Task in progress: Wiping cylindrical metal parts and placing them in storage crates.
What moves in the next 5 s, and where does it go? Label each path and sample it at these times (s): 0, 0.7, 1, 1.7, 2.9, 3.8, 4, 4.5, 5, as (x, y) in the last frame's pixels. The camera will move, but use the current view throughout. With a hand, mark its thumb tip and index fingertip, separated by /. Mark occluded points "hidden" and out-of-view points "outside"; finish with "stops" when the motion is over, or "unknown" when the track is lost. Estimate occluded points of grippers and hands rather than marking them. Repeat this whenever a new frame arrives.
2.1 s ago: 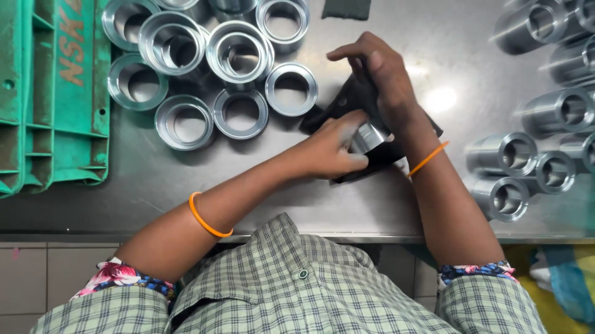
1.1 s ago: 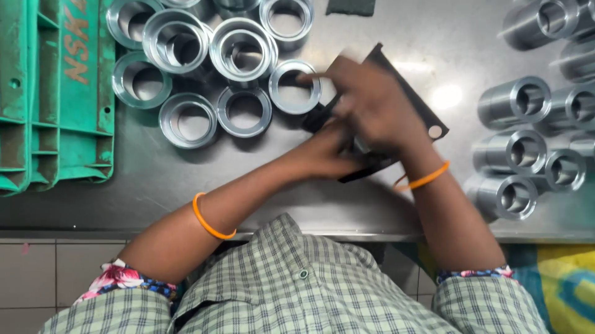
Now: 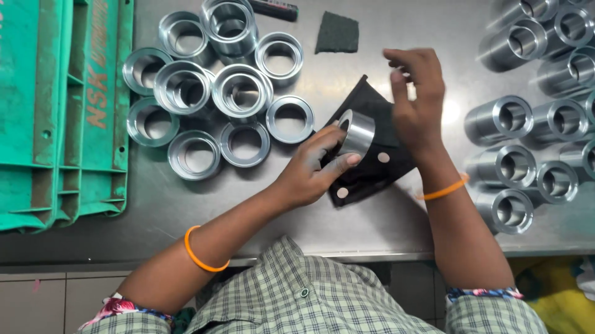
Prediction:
shiny cylindrical metal sleeve: (356, 134) (356, 131) (352, 131) (323, 115) (297, 53) (286, 53) stops
shiny cylindrical metal sleeve: (502, 120) (502, 120) (502, 120) (502, 120) (492, 122) (376, 137) (376, 140) (370, 152) (369, 159)
dark green scouring pad: (387, 125) (387, 125) (387, 125) (387, 125) (387, 125) (387, 125) (387, 125) (387, 125) (419, 122)
left hand: (360, 167)/(356, 149) (358, 168)/(356, 139) (359, 169)/(355, 137) (284, 99)/(322, 102) (309, 90)/(319, 46) (374, 176)/(368, 148) (375, 181)/(371, 146) (379, 178)/(376, 155) (379, 188)/(371, 160)
right hand: (384, 82)/(376, 65) (344, 130)/(343, 100) (345, 130)/(343, 98) (333, 143)/(337, 102) (479, 110)/(514, 111) (372, 131)/(364, 111) (364, 135)/(364, 109) (389, 97)/(380, 85) (425, 77)/(395, 78)

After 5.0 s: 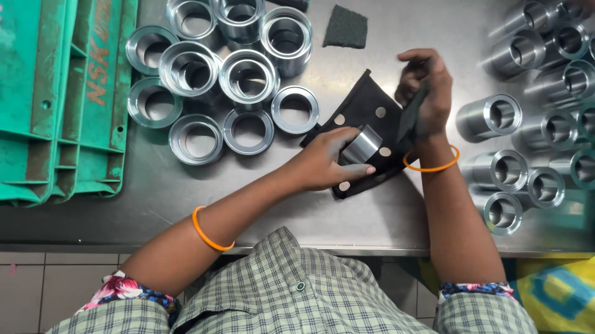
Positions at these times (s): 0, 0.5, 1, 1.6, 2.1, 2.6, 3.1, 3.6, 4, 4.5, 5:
shiny cylindrical metal sleeve: (363, 146) (354, 150) (364, 147) (357, 157) (353, 159) (354, 150) (354, 149) (361, 146) (361, 147) (362, 146) (355, 156)
dark green scouring pad: (411, 113) (361, 131) (372, 110) hidden hidden hidden hidden (366, 117) (374, 116) stops
left hand: (372, 174)/(364, 147) (368, 169)/(370, 146) (369, 169)/(371, 149) (360, 176)/(365, 156) (360, 176)/(364, 147) (355, 175)/(362, 148) (360, 170)/(363, 137) (362, 170)/(361, 144) (355, 176)/(365, 150) stops
right hand: (422, 63)/(392, 65) (334, 112)/(317, 92) (356, 91)/(333, 82) (470, 82)/(470, 58) (354, 89)/(357, 100) (347, 101)/(344, 112) (346, 114)/(339, 117) (350, 88)/(348, 110) (364, 83)/(354, 98) (347, 87)/(347, 103) (335, 106)/(349, 120)

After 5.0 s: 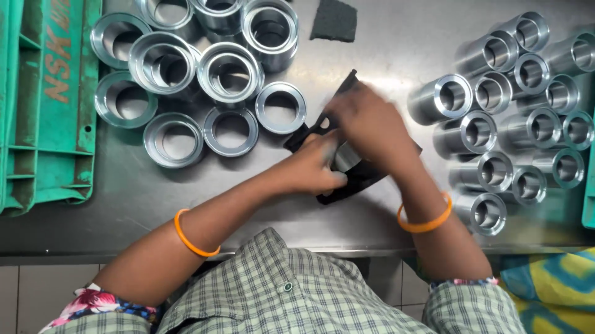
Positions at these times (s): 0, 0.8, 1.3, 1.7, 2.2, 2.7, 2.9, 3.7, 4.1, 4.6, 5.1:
shiny cylindrical metal sleeve: (347, 156) (354, 142) (355, 143) (354, 143) (349, 132) (355, 115) (355, 116) (348, 117) (322, 95) (308, 123) (297, 108)
dark green scouring pad: (361, 114) (363, 110) (360, 113) (358, 112) (357, 93) hidden hidden hidden hidden hidden (394, 120)
left hand: (344, 175)/(353, 137) (346, 171)/(356, 143) (346, 168)/(354, 139) (346, 168)/(354, 134) (353, 158)/(353, 142) (356, 157)/(358, 123) (357, 155)/(359, 123) (351, 141)/(351, 121) (279, 73)/(320, 85) (284, 75)/(334, 84) (311, 135)/(333, 75)
right hand: (326, 104)/(340, 118) (350, 81)/(346, 95) (342, 82)/(337, 96) (341, 82)/(336, 99) (344, 88)/(356, 83) (350, 121)/(340, 106) (357, 117)/(348, 94) (358, 113)/(355, 76) (334, 121)/(343, 78) (328, 152)/(316, 99) (316, 142)/(317, 104)

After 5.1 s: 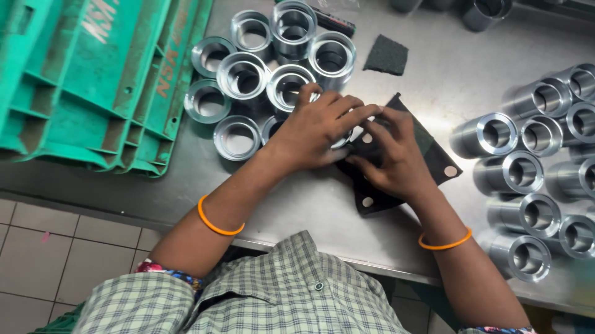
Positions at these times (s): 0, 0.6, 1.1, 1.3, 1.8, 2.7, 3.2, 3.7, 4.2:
shiny cylindrical metal sleeve: (339, 128) (309, 85) stops
shiny cylindrical metal sleeve: (487, 136) (487, 136) (487, 136) (487, 136) (484, 140) (439, 133) (399, 141) stops
shiny cylindrical metal sleeve: (292, 88) (246, 77) (254, 37) (259, 31) (261, 25) stops
dark green scouring pad: (423, 141) (423, 141) (423, 141) (417, 140) (423, 162) (423, 162) hidden hidden hidden
left hand: (348, 152)/(377, 101) (280, 93)/(258, 81) (257, 72)/(265, 42) (262, 73)/(272, 37) (288, 79)/(297, 47) (386, 123)/(376, 107) (394, 171)/(398, 147) (398, 175)/(400, 147) (395, 180)/(398, 148)
right hand: (352, 160)/(359, 126) (346, 169)/(342, 139) (366, 163)/(362, 135) (403, 139)/(406, 117) (469, 128)/(501, 109) (441, 142)/(447, 107) (390, 133)/(398, 107) (393, 144)/(387, 123) (392, 143)/(390, 116)

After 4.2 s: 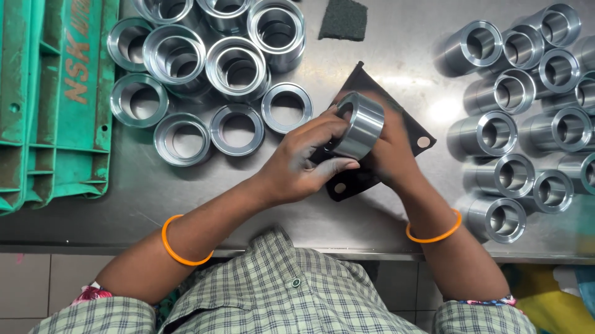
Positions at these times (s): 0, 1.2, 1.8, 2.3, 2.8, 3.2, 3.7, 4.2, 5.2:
shiny cylindrical metal sleeve: (356, 126) (298, 154) (153, 133) (128, 95) (114, 65) (121, 49) stops
left hand: (355, 171)/(355, 135) (283, 98)/(336, 109) (208, 142)/(170, 101) (209, 119)/(145, 44) (209, 90)/(124, 17) (197, 55)/(184, 6) (200, 57)/(197, 12) (183, 51)/(196, 15) outside
right hand: (350, 128)/(345, 97) (320, 203)/(297, 142) (396, 106)/(395, 100) (474, 80)/(496, 61) (452, 89)/(476, 65) (443, 94)/(464, 74) (441, 96)/(463, 73) stops

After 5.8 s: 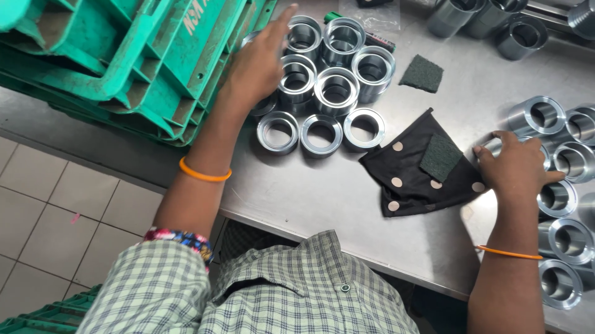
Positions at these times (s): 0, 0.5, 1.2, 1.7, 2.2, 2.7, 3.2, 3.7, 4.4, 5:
left hand: (279, 51)/(289, 5) (250, 73)/(273, 22) (257, 71)/(272, 24) (263, 73)/(277, 37) (275, 92)/(290, 48) (292, 102)/(326, 50) (303, 108)/(324, 56) (336, 66)/(364, 12) (337, 84)/(352, 43) (327, 76)/(366, 36)

